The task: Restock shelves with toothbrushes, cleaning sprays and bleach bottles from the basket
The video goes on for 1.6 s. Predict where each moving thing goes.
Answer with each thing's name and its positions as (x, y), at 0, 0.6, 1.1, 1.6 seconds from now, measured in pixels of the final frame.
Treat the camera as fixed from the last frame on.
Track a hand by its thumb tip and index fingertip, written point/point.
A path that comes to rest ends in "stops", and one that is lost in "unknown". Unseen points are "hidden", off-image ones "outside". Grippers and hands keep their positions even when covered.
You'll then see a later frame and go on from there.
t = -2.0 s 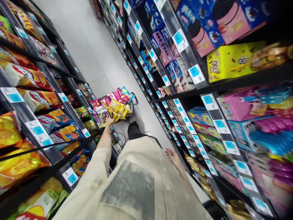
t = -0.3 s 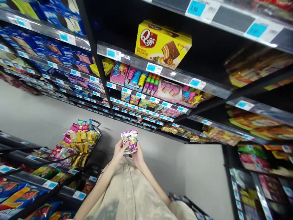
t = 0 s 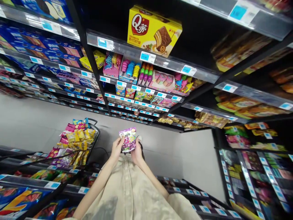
purple and white candy packet: (128, 140) (126, 139) (125, 138) (137, 139)
left hand: (125, 137)/(126, 137) (121, 137)/(121, 136) (120, 136)/(129, 138) (132, 143)/(135, 139)
right hand: (136, 137)/(131, 138) (131, 143)/(130, 141) (124, 155)/(121, 152) (130, 143)/(134, 137)

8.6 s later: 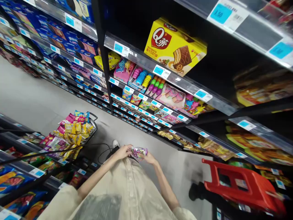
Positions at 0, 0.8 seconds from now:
purple and white candy packet: (139, 152) (151, 127)
left hand: (131, 153)/(134, 150) (117, 149)/(119, 147)
right hand: (137, 155)/(136, 150) (152, 133)/(153, 125)

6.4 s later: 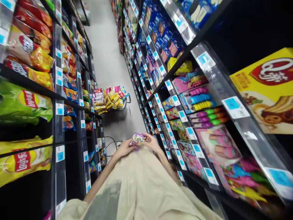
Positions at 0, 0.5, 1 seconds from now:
purple and white candy packet: (138, 141) (132, 153) (136, 159)
left hand: (136, 147)/(137, 144) (126, 157)/(127, 148) (129, 159)/(132, 150)
right hand: (141, 143)/(141, 137) (135, 155)/(137, 151) (136, 164)/(136, 153)

